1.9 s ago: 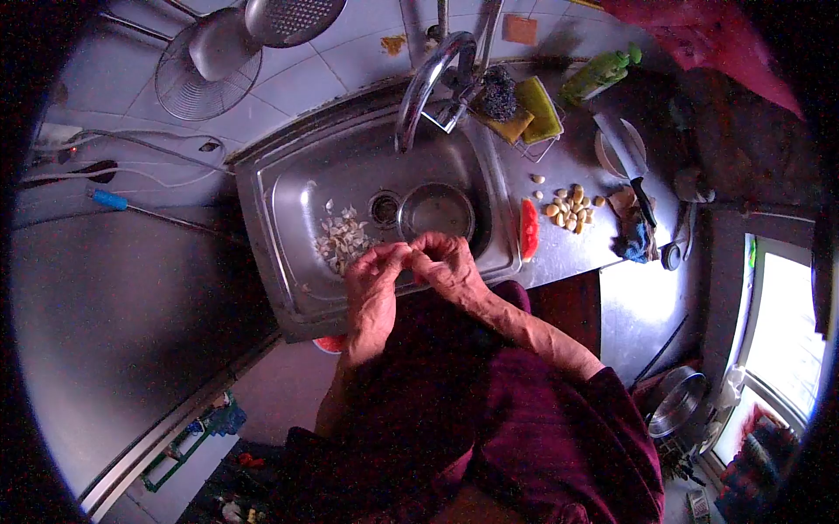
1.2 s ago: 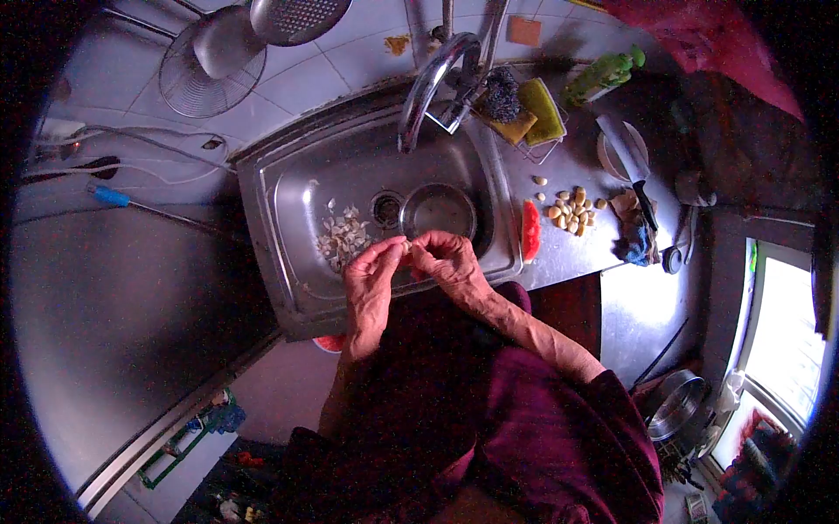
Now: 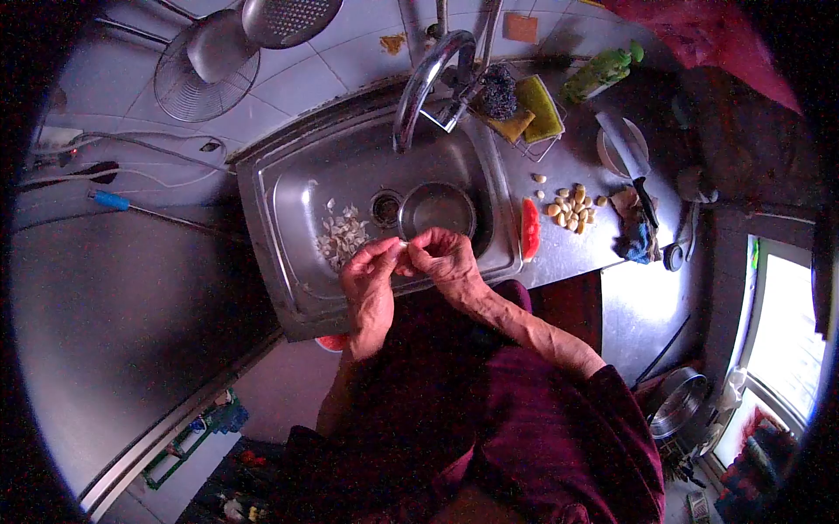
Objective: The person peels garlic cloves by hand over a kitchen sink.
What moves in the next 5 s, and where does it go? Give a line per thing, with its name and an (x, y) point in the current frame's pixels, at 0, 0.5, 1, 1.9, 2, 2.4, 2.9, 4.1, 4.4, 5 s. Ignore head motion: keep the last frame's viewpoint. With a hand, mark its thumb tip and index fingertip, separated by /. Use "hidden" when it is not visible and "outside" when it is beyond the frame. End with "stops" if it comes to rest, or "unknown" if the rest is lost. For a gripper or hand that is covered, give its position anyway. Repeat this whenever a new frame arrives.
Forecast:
left hand: (394, 247)/(393, 240) (389, 244)/(393, 237) (360, 243)/(375, 236) (395, 254)/(399, 246) (395, 255)/(398, 248) (388, 259)/(387, 255) (383, 259)/(385, 253) (406, 242)/(403, 233) (438, 210)/(440, 200) (426, 235)/(424, 229)
right hand: (410, 249)/(412, 250) (407, 243)/(406, 248) (417, 237)/(415, 244) (407, 242)/(399, 250) (409, 243)/(403, 254) (406, 248)/(403, 260) (416, 240)/(409, 249) (586, 220)/(584, 210) (588, 254)/(582, 243) (560, 265)/(554, 254)

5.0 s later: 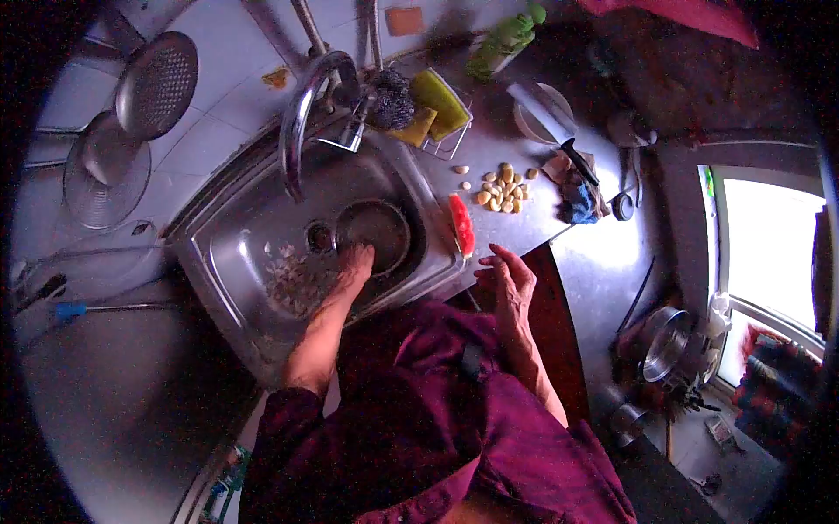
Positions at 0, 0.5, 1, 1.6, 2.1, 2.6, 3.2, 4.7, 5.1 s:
plump pale garlic clove: hidden (363, 242) (325, 281) (334, 294) (329, 301) (337, 300) (327, 296) (320, 297) (327, 300)
left hand: (366, 253)/(363, 247) (355, 242)/(360, 236) (317, 296)/(323, 288) (322, 302)/(320, 295) (321, 307)/(319, 304) (331, 303)/(328, 303) (327, 305)/(322, 304) (316, 306)/(315, 294) (315, 314)/(318, 297)
right hand: (498, 259)/(490, 248) (421, 259)/(414, 250) (339, 286)/(332, 279) (340, 301)/(335, 291) (338, 309)/(327, 294) (348, 313)/(341, 300) (337, 302)/(332, 296) (329, 300)/(323, 299) (334, 304)/(333, 302)

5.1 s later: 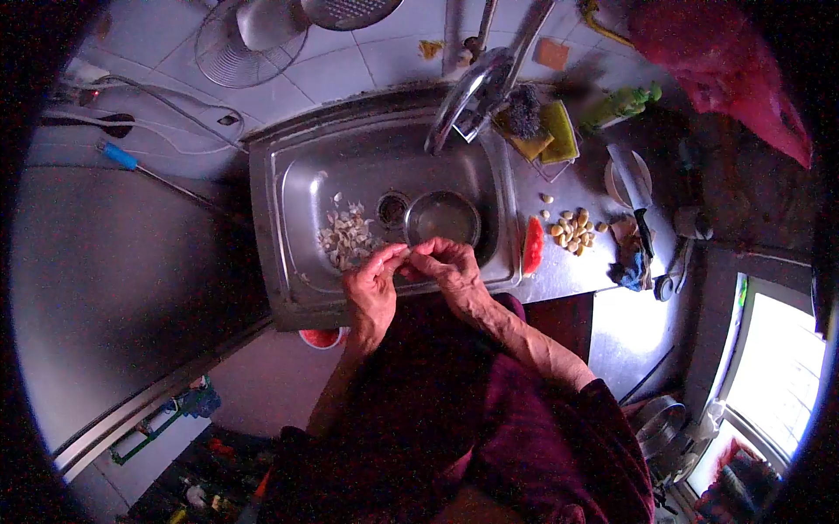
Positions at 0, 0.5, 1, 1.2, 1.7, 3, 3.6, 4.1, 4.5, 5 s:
plump pale garlic clove: (408, 253) (410, 249) (389, 244) (388, 246) (401, 252) (390, 246) (398, 250) (407, 251) (410, 247) (402, 245)
left hand: (388, 261)/(400, 247) (396, 258)/(401, 245) (378, 245)/(388, 242) (380, 249)/(387, 241) (389, 265)/(398, 249) (385, 251)/(391, 246) (394, 252)/(395, 246) (382, 257)/(397, 252) (397, 257)/(400, 243) (399, 260)/(392, 239)

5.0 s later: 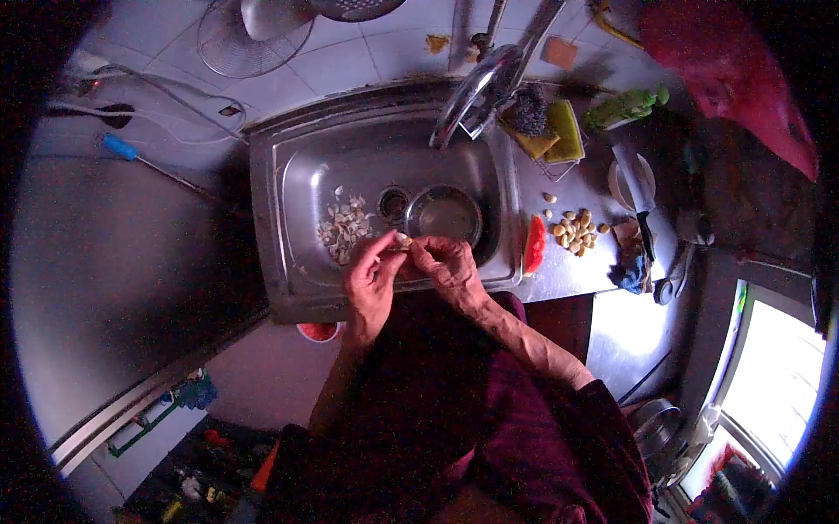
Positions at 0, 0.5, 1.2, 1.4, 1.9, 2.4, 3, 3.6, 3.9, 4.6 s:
plump pale garlic clove: (404, 241) (400, 246) (377, 246) (384, 248) (402, 250) (406, 248) (410, 246) hidden hidden hidden
left hand: (400, 257)/(394, 235) (389, 251)/(393, 240) (362, 246)/(373, 246) (372, 246)/(380, 247) (391, 249)/(388, 241) (395, 253)/(393, 252) (379, 248)/(381, 249) (356, 254)/(357, 241) (375, 254)/(381, 244) (447, 240)/(456, 229)
right hand: (414, 247)/(407, 255) (417, 247)/(406, 255) (400, 274)/(405, 258) (393, 263)/(391, 249) (413, 250)/(404, 248) (416, 248)/(401, 248) (421, 240)/(402, 248) (444, 240)/(437, 247) (545, 238)/(543, 227) (571, 292)/(569, 284)

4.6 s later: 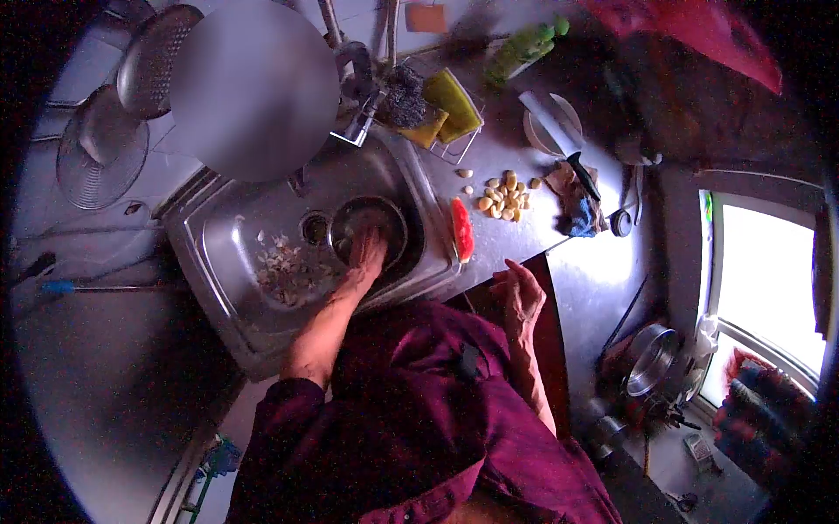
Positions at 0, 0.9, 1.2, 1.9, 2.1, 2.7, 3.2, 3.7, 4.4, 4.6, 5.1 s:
pale garlic clove: hidden hidden hidden (316, 282) (313, 303) (326, 302) (325, 300) (324, 302) (319, 303) (316, 301) (315, 282)
left hand: (377, 249)/(382, 234) (371, 255)/(372, 240) (378, 254)/(379, 248) (314, 292)/(304, 272) (312, 313)/(306, 292) (314, 308)/(315, 305) (287, 310)/(283, 305) (314, 312)/(310, 308) (314, 313)/(308, 307) (315, 316)/(310, 308) (309, 319)/(309, 313)
right hand: (512, 271)/(508, 262) (485, 274)/(479, 266) (485, 278)/(478, 269) (322, 291)/(317, 280) (318, 311)/(314, 303) (332, 310)/(330, 308) (328, 307)/(326, 298) (333, 308)/(335, 297) (326, 309)/(325, 306) (327, 304)/(325, 305) (330, 281)/(324, 283)

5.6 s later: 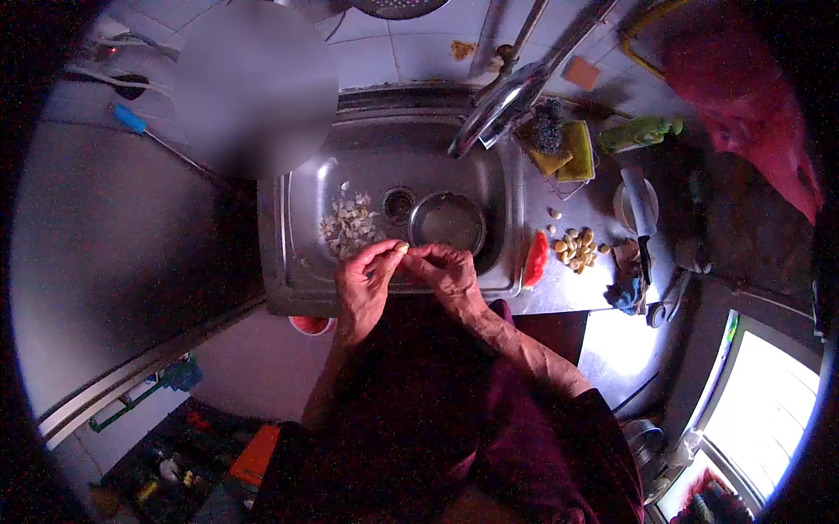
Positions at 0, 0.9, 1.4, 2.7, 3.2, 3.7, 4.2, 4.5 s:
pale garlic clove: (404, 248) (408, 254) (398, 249) (405, 262) (404, 268) (403, 263) (407, 259) (407, 256)
left hand: (397, 253)/(397, 242) (397, 257)/(404, 250) (390, 252)/(397, 244) (399, 256)/(399, 254) (392, 259)/(399, 260) (393, 255)/(396, 258) (396, 261)/(401, 254) (403, 263)/(404, 247)
right hand: (410, 259)/(405, 260) (418, 257)/(419, 255) (405, 262)/(400, 258) (414, 271)/(415, 266) (423, 264)/(430, 257) (410, 270)/(414, 266) stops

